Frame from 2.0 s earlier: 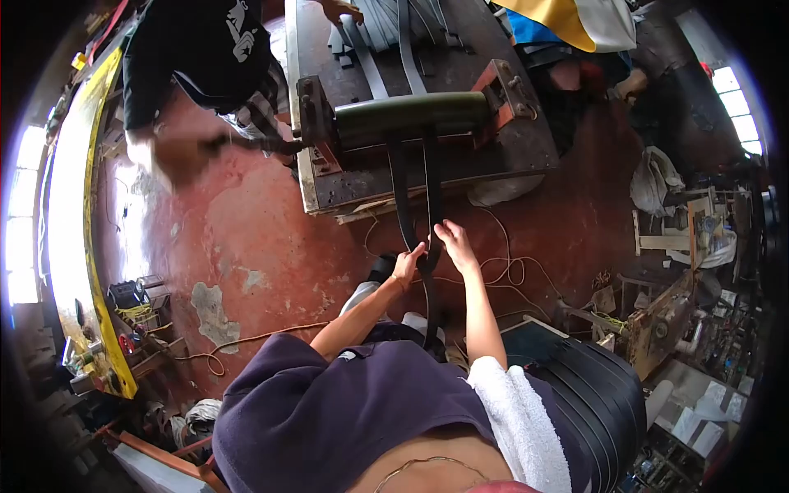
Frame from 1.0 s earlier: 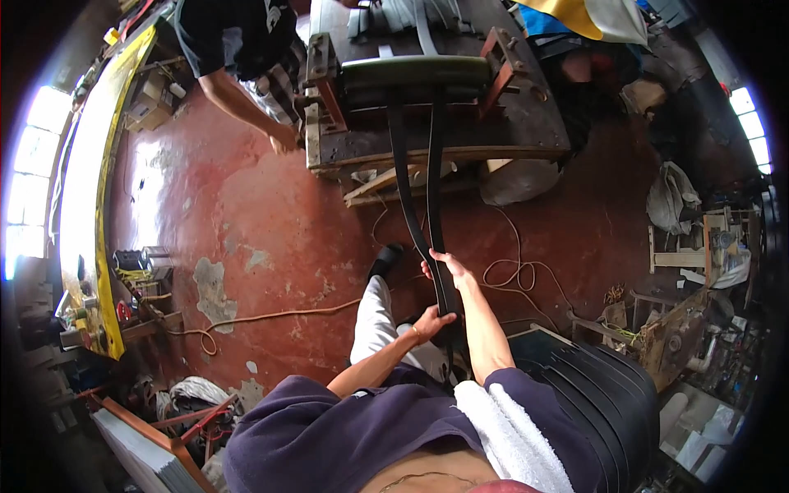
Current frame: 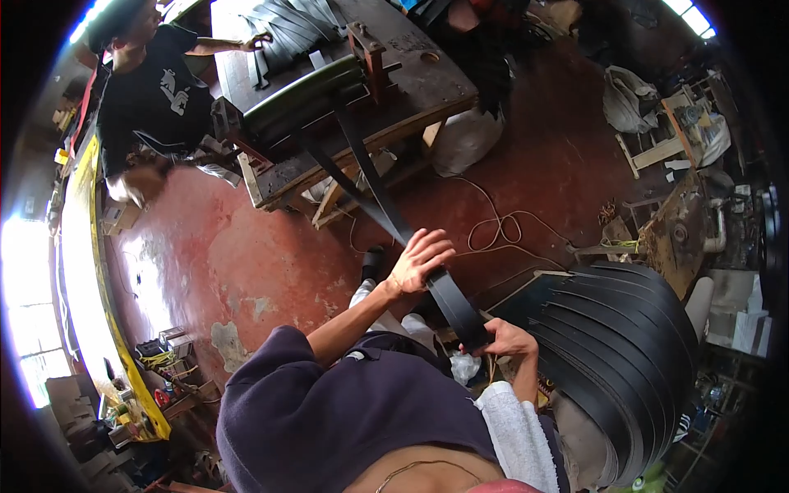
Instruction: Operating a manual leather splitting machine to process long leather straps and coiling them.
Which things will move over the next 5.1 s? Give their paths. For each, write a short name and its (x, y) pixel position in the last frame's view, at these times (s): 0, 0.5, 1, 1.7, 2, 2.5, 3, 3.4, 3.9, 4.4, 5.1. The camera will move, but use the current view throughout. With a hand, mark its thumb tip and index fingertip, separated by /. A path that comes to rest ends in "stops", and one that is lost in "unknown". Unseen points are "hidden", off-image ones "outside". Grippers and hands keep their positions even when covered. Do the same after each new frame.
pair of black leather straps: (439, 283) (474, 295) (471, 288) (555, 232) (742, 335) (666, 364) (663, 380) (668, 381) (668, 380) hidden hidden
pair of black leather straps: hidden hidden hidden hidden hidden hidden hidden hidden (328, 145) (328, 145) (313, 135)
left hand: (443, 273)/(453, 250) (467, 289)/(482, 270) (460, 290)/(485, 275) (537, 181)/(563, 169) (656, 92)/(671, 93) (640, 309)/(644, 288) (655, 331)/(662, 321) (661, 361)/(669, 351) (666, 337)/(677, 320) (397, 272)/(397, 268) (332, 172)/(330, 181)
right hand: (471, 357)/(467, 347) (498, 328)/(493, 328) (485, 319)/(479, 318) (547, 339)/(560, 339) unknown

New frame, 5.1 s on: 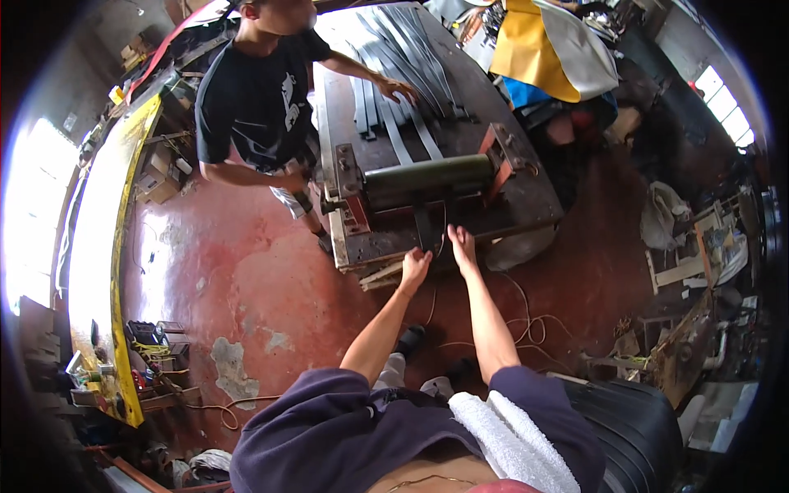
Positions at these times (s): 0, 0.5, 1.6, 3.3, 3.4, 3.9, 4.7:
pair of black leather straps: (430, 212) (439, 232) (463, 337) outside outside outside hidden
left hand: (430, 251)/(424, 258) (445, 311)/(435, 313) (467, 370)/(467, 379) outside/(624, 482) (618, 484)/(629, 478) (588, 477)/(597, 475) (545, 403)/(547, 398)
right hand: (449, 225)/(459, 242) (453, 288)/(459, 295) (466, 381)/(482, 366) unknown

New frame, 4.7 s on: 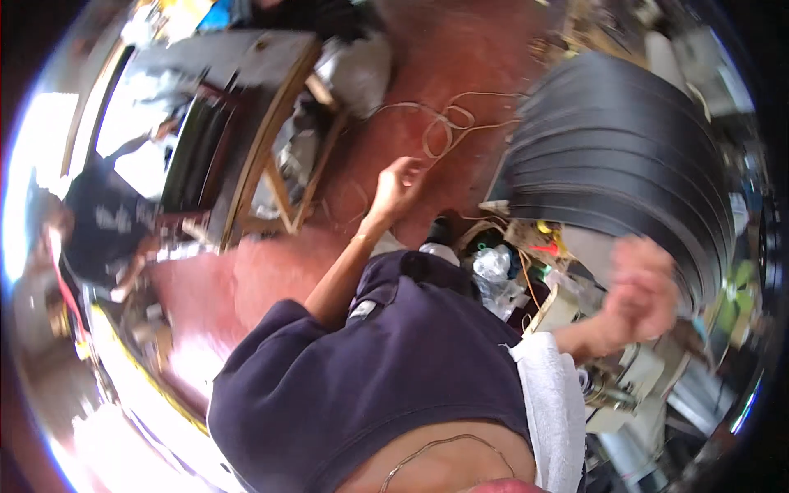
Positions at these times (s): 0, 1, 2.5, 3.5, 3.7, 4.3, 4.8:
pair of black leather straps: hidden (173, 148) (170, 151) (181, 145) (230, 158) (258, 167) (304, 200)
left hand: (422, 171)/(422, 164) (220, 179)/(226, 179) (229, 178)/(234, 182) (272, 172)/(272, 170) (287, 179)/(287, 177) (332, 197)/(352, 196) (345, 208)/(370, 209)
right hand: (622, 303)/(635, 265) (252, 166)/(253, 165) (227, 154)/(229, 153) (315, 186)/(322, 180) (289, 158)/(288, 158) (305, 183)/(311, 197) (350, 213)/(354, 210)

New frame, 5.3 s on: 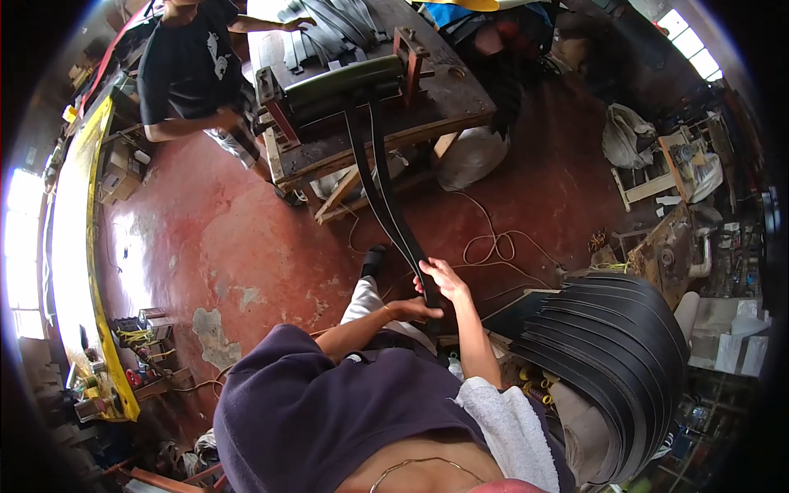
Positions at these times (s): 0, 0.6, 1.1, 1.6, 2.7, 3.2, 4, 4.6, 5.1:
pair of black leather straps: (404, 240) (418, 246) (431, 273) (460, 273) (713, 323) (650, 367) (636, 378) (643, 351) hidden
left hand: (442, 325)/(439, 320) (438, 262)/(444, 272) (420, 238)/(434, 250) (467, 243)/(469, 248) (646, 194)/(647, 191) (638, 301)/(637, 278) (622, 320)/(622, 299) (605, 296)/(611, 294) (386, 188)/(373, 182)
right hand: (421, 261)/(419, 268) (427, 304)/(432, 294) (448, 343)/(442, 325) (451, 325)/(459, 322) unknown

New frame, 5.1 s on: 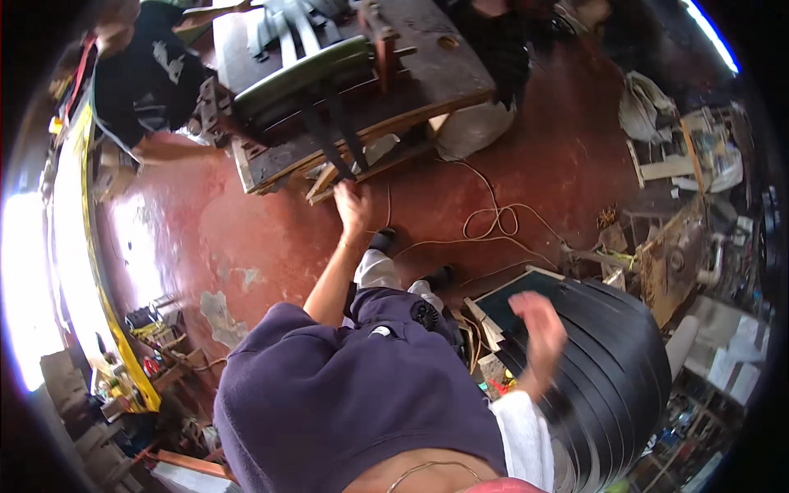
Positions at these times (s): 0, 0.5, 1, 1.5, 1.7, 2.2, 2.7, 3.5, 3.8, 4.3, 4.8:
pair of black leather straps: (328, 123) (336, 126) (354, 151) (373, 202) (395, 220) (532, 296) (735, 374) (648, 388) (653, 397) (654, 403) (650, 387)
left hand: (371, 188)/(357, 182) (354, 161)/(350, 171) (382, 211)/(388, 224) (416, 269)/(420, 279) (434, 276)/(438, 286) (542, 232)/(538, 246) (723, 226)/(728, 254) (621, 301)/(609, 309) (637, 359)/(647, 343) (634, 369)/(643, 359) (631, 360)/(636, 349)
right hand: (525, 314)/(519, 300) (365, 140)/(368, 147) (397, 212)/(398, 213) (429, 272)/(432, 263) (432, 291)/(443, 274) (505, 339)/(515, 344) unknown

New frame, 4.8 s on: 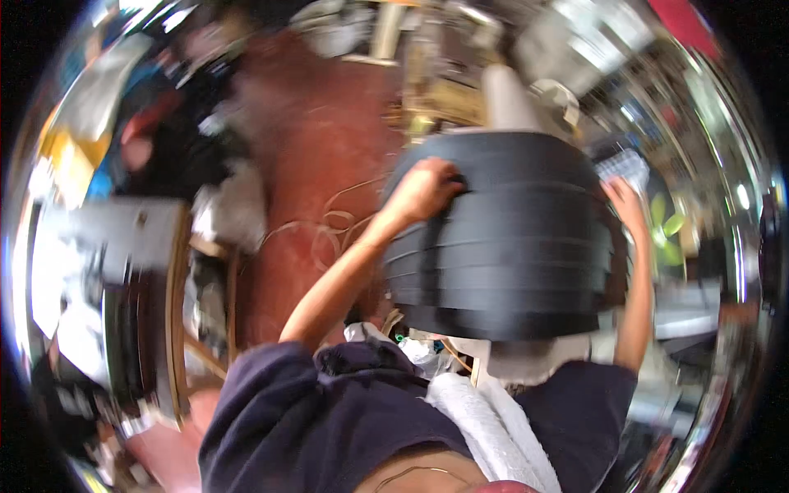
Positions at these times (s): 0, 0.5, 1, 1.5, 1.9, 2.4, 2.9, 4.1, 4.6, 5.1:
pair of black leather straps: hidden (96, 325) (96, 325) (97, 327) (103, 328) (141, 343) (169, 348) (253, 334) (252, 350) (210, 376)
left hand: (461, 189)/(454, 177) (204, 348)/(205, 351) (156, 353)/(159, 350) (156, 343)/(162, 341) (163, 344)/(168, 340) (182, 353)/(186, 349) (216, 338)/(222, 332) (255, 355)/(240, 343) (279, 345)/(272, 310) (283, 356)/(278, 326)
right hand: (608, 188)/(612, 187) (382, 338)/(376, 338) (166, 325)/(165, 317) (157, 327)/(165, 322) (165, 328)/(172, 323) (190, 339)/(189, 330) (227, 352)/(214, 338) (300, 337)/(293, 323) (335, 347)/(324, 320) (324, 371)/(321, 339)

